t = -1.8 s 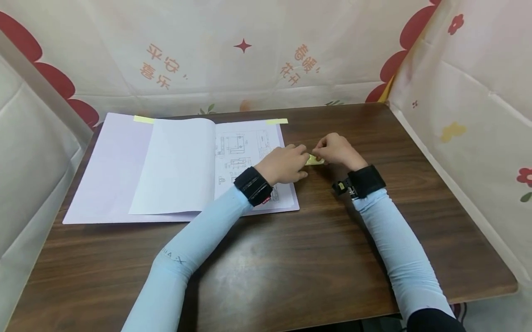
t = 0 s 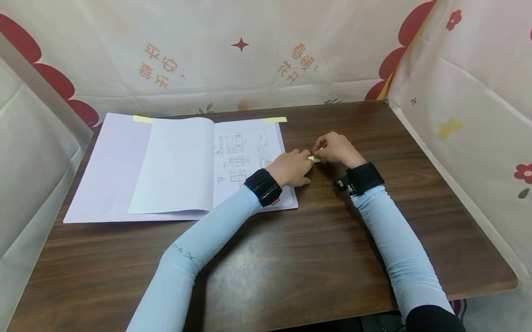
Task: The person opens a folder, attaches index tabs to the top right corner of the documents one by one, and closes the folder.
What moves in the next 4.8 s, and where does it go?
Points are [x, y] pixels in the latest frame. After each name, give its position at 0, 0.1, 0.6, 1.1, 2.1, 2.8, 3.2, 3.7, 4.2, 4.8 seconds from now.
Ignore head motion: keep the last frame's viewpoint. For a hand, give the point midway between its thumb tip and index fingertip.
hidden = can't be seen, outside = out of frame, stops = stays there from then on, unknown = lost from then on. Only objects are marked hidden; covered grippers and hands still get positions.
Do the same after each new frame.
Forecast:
white sheet with technical drawing: [246, 162] [246, 162] [246, 162] [246, 162] [244, 154] [198, 149] [175, 164] [175, 151] [179, 159] [179, 159]
left hand: [317, 173] [315, 170] [298, 160] [289, 162] [286, 151] [202, 147] [172, 167] [212, 175] [222, 177] [226, 176]
right hand: [323, 153] [321, 154] [316, 154] [315, 153] [290, 169] stops

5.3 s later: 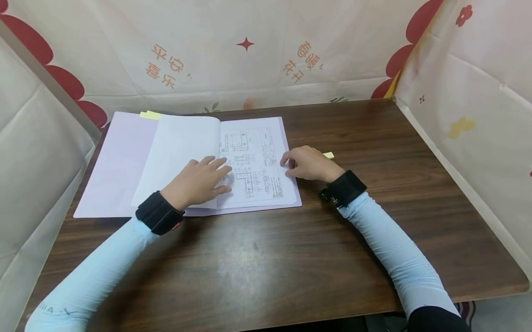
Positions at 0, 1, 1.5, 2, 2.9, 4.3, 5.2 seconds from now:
yellow index tab: hidden hidden [320, 158] [325, 155] [330, 155] [325, 139] [274, 123]
left hand: [239, 180] [306, 175] [326, 174] [326, 172] [325, 171] [291, 154] [287, 166]
right hand: [292, 168] [322, 157] [328, 152] [334, 147] [342, 151] [332, 136] [281, 119]

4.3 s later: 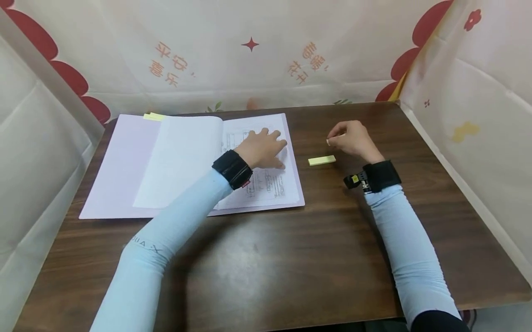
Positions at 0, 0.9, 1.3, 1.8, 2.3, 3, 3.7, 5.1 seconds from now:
white sheet with technical drawing: [259, 172] [259, 172] [259, 172] [259, 172] [259, 172] [259, 172] [259, 172] [250, 153]
yellow index tab: [328, 142] [277, 124] [272, 126] [273, 124] [275, 124] [282, 123] [155, 114] [155, 114]
left hand: [294, 156] [290, 168] [289, 169] [289, 169] [288, 169] [288, 169] [278, 177] [262, 172]
right hand: [335, 139] [285, 120] [280, 121] [282, 122] [286, 121] [300, 117] [289, 178] [285, 175]

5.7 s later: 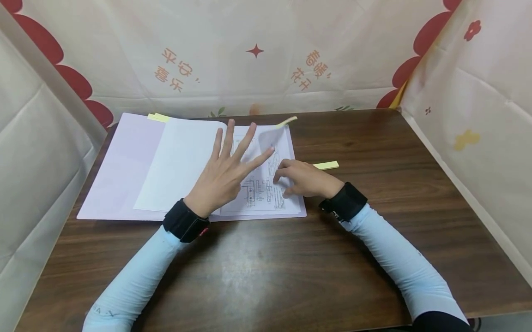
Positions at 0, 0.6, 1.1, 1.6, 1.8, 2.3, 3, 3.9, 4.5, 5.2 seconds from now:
white sheet with technical drawing: [254, 149] [215, 137] [185, 161] stops
yellow index tab: hidden hidden hidden hidden hidden hidden hidden [318, 166] [329, 162] [331, 164]
left hand: [261, 162] [243, 184] [229, 188] [226, 188] [232, 184] [257, 199] [273, 190] [294, 187] [326, 175] [327, 180]
right hand: [287, 190] [287, 190] [287, 190] [288, 190] [287, 190] [296, 174] [324, 167] [328, 163] [339, 157] [340, 154]

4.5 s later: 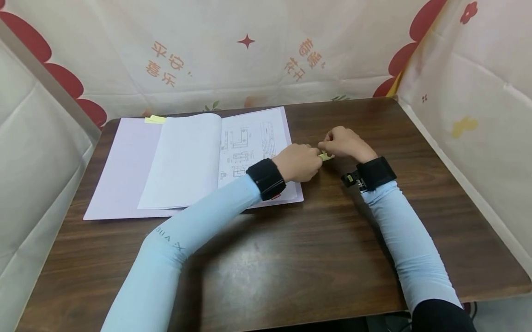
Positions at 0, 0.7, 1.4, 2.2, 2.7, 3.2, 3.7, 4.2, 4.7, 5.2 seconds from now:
yellow index tab: [323, 154] [323, 158] [326, 158] [335, 154] [348, 143] [341, 140] [302, 134] [265, 120] stops
left hand: [320, 168] [321, 173] [320, 173] [320, 174] [325, 173] [309, 153] [285, 175] stops
right hand: [333, 149] [334, 147] [339, 151] [353, 146] [358, 142] [352, 139] [320, 132] [284, 119] stops

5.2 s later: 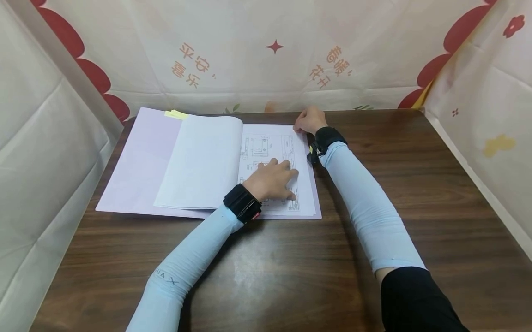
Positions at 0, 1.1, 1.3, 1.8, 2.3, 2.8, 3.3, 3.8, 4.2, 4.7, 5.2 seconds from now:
white sheet with technical drawing: [274, 167] [274, 167] [274, 167] [274, 167] [277, 168] [276, 164] [275, 151] [260, 152] [220, 155] [202, 159] [197, 163]
yellow index tab: [296, 128] [310, 130] [320, 130] stops
left hand: [306, 186] [306, 187] [306, 185] [298, 192] [292, 208] [287, 181] [284, 161] [268, 189] [252, 181] [244, 179] [246, 172]
right hand: [304, 126] [329, 126] [326, 142] [308, 191] [307, 190] [311, 177] [304, 196] [304, 194] stops

